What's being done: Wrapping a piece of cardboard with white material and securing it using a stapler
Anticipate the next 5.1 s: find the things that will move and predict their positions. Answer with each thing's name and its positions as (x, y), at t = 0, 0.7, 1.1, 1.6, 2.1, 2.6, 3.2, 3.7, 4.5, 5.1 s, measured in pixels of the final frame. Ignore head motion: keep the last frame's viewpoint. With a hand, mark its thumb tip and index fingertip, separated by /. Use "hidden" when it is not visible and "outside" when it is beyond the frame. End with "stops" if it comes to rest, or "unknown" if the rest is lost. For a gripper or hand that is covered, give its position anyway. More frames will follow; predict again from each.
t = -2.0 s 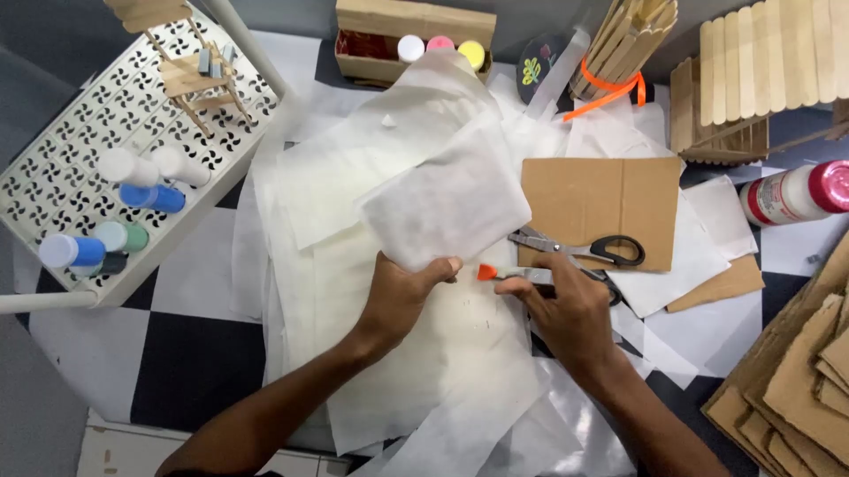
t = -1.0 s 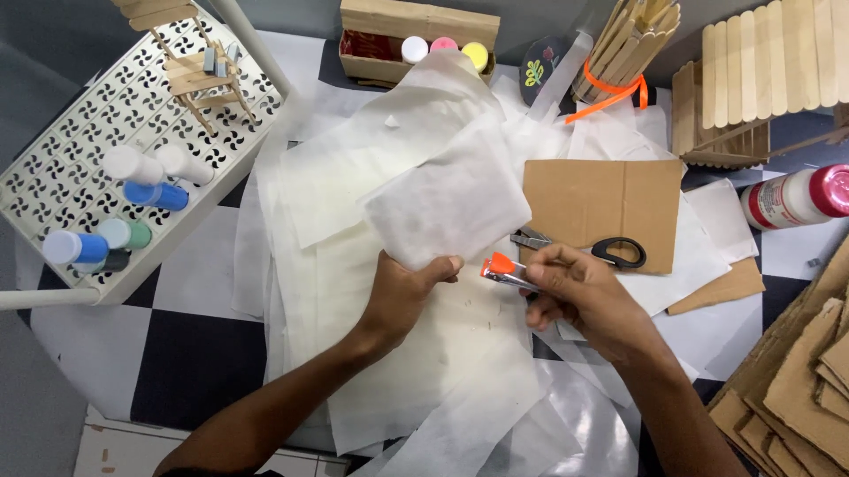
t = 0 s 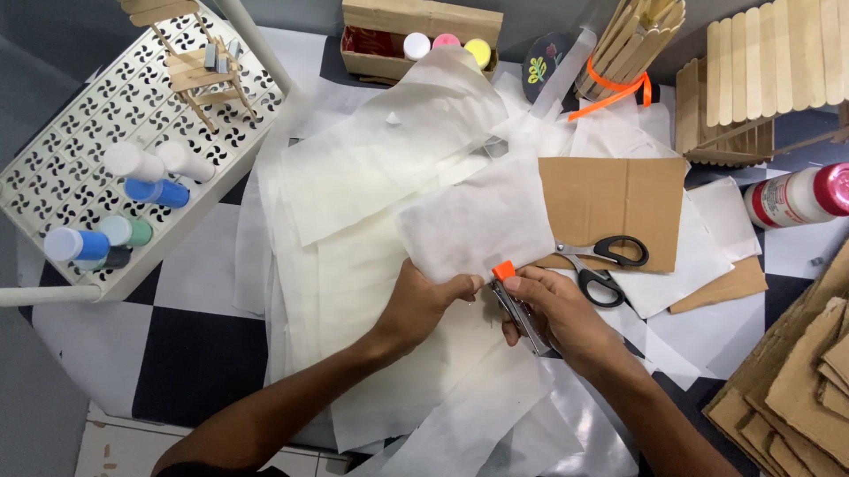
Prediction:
cardboard piece wrapped in white material: (476, 220) (479, 221) (483, 226) (485, 226) (483, 226) (465, 214) (445, 198) (461, 218) stops
metal stapler with orange tips: (520, 307) (524, 306) (523, 311) (526, 312) (527, 312) (525, 298) (538, 274) (530, 268) (515, 291) (508, 299)
left hand: (494, 279)/(473, 259) (495, 283)/(476, 259) (497, 285)/(476, 262) (496, 286)/(483, 269) (497, 284)/(478, 261) (486, 272)/(468, 253) (467, 262)/(436, 242) (465, 242)/(394, 190) (497, 300)/(499, 280) (500, 308)/(505, 292)
right hand: (510, 283)/(496, 296) (511, 277)/(502, 300) (502, 277)/(502, 296) (506, 277)/(507, 303) (504, 275)/(502, 296) (505, 279)/(492, 276) (534, 267)/(532, 250) (531, 271)/(531, 250) (507, 298)/(502, 270) (505, 298)/(499, 284)

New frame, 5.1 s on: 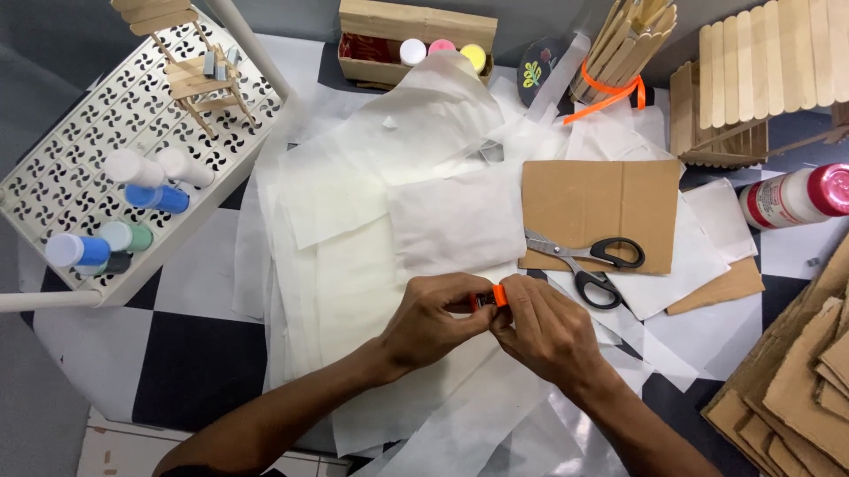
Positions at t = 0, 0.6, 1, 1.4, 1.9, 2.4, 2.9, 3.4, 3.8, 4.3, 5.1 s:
metal stapler with orange tips: (504, 299) (503, 296) (504, 303) (504, 310) (538, 287) (557, 295) (556, 298) (548, 296) (543, 295) (520, 273) (478, 290)
left hand: (496, 308)/(501, 292) (492, 306)/(498, 296) (489, 310)/(505, 294) (495, 320)/(512, 304) (491, 300)/(502, 274) (498, 312)/(514, 300) (499, 313)/(508, 303) (499, 316)/(506, 290) (490, 297)/(504, 290) (482, 291)/(491, 270) (409, 230)/(484, 236)
right hand: (500, 298)/(495, 285) (505, 299)/(499, 281) (502, 310)/(484, 288) (510, 303)/(506, 316) (615, 265)/(595, 267) (660, 261)/(655, 265) (651, 265)/(644, 269) (647, 255)/(641, 259) (600, 258)/(600, 246) (518, 287)/(518, 248) (493, 309)/(484, 281)

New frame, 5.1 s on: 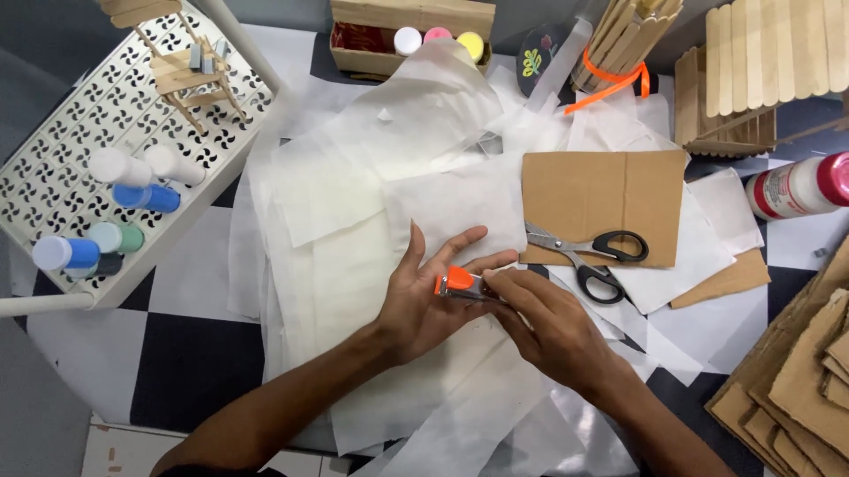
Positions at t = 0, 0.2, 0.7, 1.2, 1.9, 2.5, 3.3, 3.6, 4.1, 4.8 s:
cardboard piece wrapped in white material: (455, 215) (455, 215) (455, 215) (455, 215) (455, 215) (455, 215) (468, 224) (480, 230) (481, 224) (495, 216)
metal stapler with orange tips: (478, 286) (476, 289) (472, 292) (490, 272) (496, 273) (519, 274) (548, 267) (561, 245) (601, 223) (602, 230)
left hand: (406, 225)/(484, 230) (410, 223)/(487, 234) (410, 222)/(491, 232) (422, 222)/(496, 237) (466, 256)/(485, 247) (476, 260)/(492, 247) (424, 213)/(399, 173) (429, 226)/(400, 171) (418, 210)/(414, 187) (460, 258)/(461, 253)
right hand: (493, 306)/(484, 278) (492, 305)/(475, 282) (489, 303)/(472, 280) (505, 289)/(494, 256) (505, 282)/(491, 254) (526, 263)/(499, 265) (554, 241)/(530, 270) (575, 227)/(548, 247) (554, 252)/(591, 210) (553, 261)/(591, 237)

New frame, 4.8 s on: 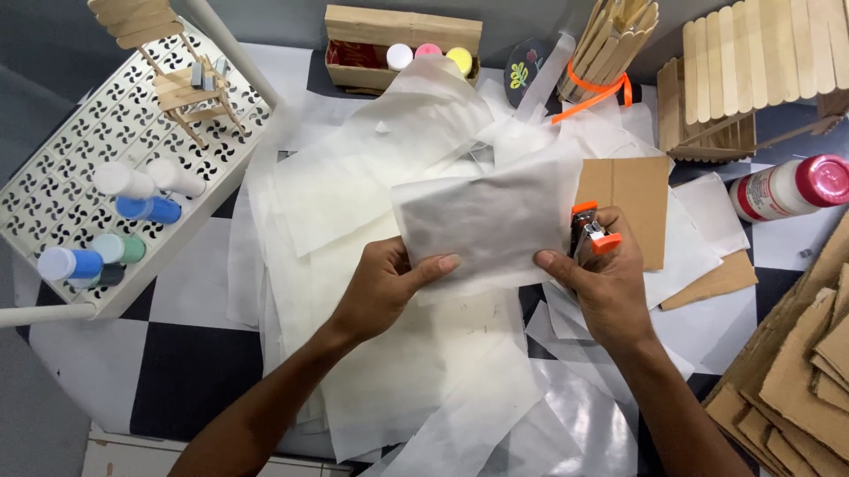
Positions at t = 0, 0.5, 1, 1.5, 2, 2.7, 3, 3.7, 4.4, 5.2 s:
cardboard piece wrapped in white material: (486, 223) (446, 182) (466, 196) (484, 220) (490, 223) (490, 220) (482, 211) (488, 225) stops
metal stapler with orange tips: (589, 235) (542, 239) (527, 257) hidden hidden hidden hidden hidden hidden hidden
left hand: (452, 264)/(454, 260) (416, 237)/(418, 243) (431, 252)/(433, 251) (452, 261)/(455, 258) (453, 270)/(458, 253) (444, 274)/(450, 254) (460, 267)/(461, 255) (470, 260)/(471, 258) (484, 283)/(480, 283) (487, 289)/(480, 283)
right hand: (543, 265)/(579, 241) (525, 247)/(545, 220) (515, 254)/(534, 232) (531, 265)/(538, 244) (534, 269)/(545, 242) (510, 270)/(497, 264) (509, 268)/(503, 267) (506, 275)/(517, 270) (491, 285)/(502, 257) (484, 287)/(494, 258)

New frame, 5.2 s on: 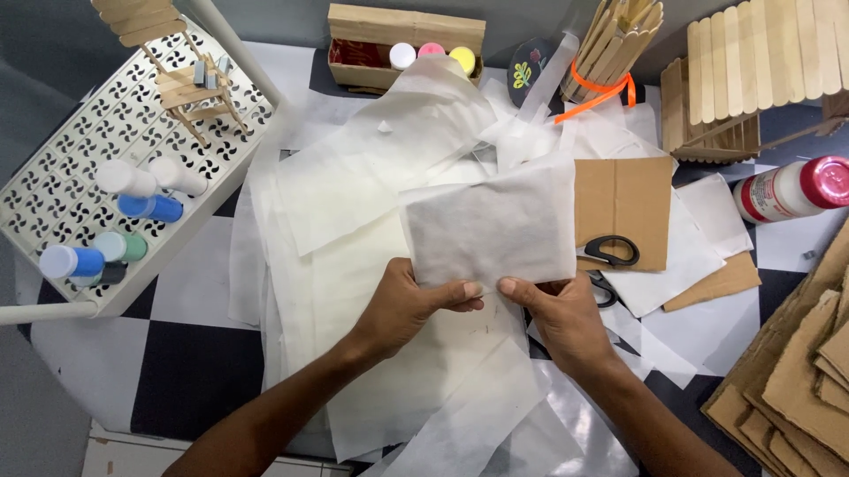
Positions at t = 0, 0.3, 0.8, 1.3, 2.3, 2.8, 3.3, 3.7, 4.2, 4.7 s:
cardboard piece wrapped in white material: (491, 227) (478, 215) (452, 193) (456, 201) (442, 187) (453, 197) (457, 202) (456, 200) (444, 189) (437, 186)
metal stapler with orange tips: hidden hidden (524, 262) (528, 291) (513, 269) (534, 297) (532, 290) (539, 291) (535, 270) (512, 284)
left hand: (490, 290)/(483, 283) (483, 277)/(470, 273) (459, 256)/(448, 247) (468, 256)/(455, 248) (454, 245)/(445, 237) (466, 251)/(455, 246) (469, 256)/(460, 254) (469, 255)/(459, 255) (459, 244)/(449, 242) (456, 236)/(444, 235)
right hand: (487, 288)/(497, 259) (518, 280)/(512, 280) (507, 272)/(526, 248) (520, 273)/(513, 287) (508, 285)/(508, 261) (518, 298)/(505, 298) (521, 277)/(521, 303) (530, 267)/(528, 296) (527, 287)/(550, 243) (496, 290)/(521, 273)

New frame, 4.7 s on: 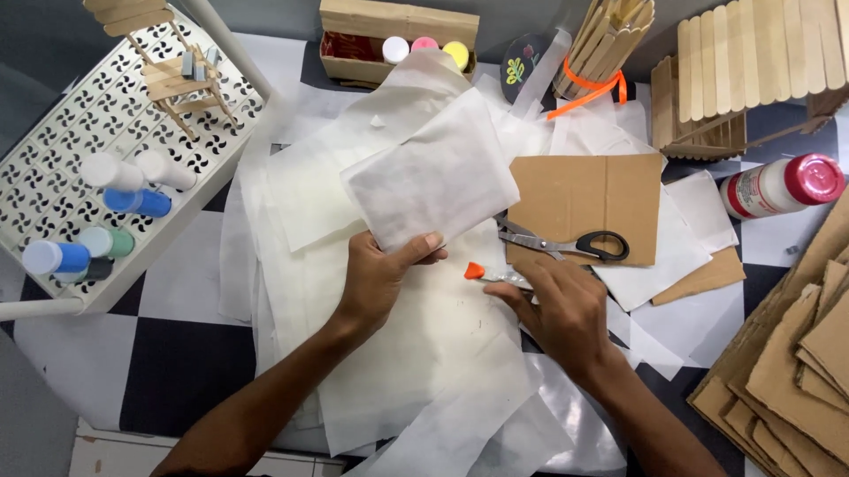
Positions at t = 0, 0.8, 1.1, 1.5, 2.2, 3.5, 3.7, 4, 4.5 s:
cardboard piece wrapped in white material: (431, 180) (436, 183) (438, 182) (443, 189) (450, 193) (430, 174) stops
metal stapler with orange tips: (505, 278) (513, 282) (521, 280) (523, 284) (525, 280) (631, 218) (631, 220) (624, 232) (622, 226)
left hand: (450, 231)/(438, 230) (454, 237)/(442, 234) (456, 238)/(444, 236) (458, 242)/(448, 243) (461, 248)/(453, 248) (439, 233)/(438, 234) (447, 229)/(438, 230) stops
right hand: (490, 285)/(514, 268) (507, 288)/(520, 276) (516, 290)/(509, 285) (510, 259)/(504, 292) (510, 258)/(504, 290) (633, 237)/(650, 209) (619, 237)/(623, 212) (604, 244)/(610, 225) (605, 225)/(630, 192)

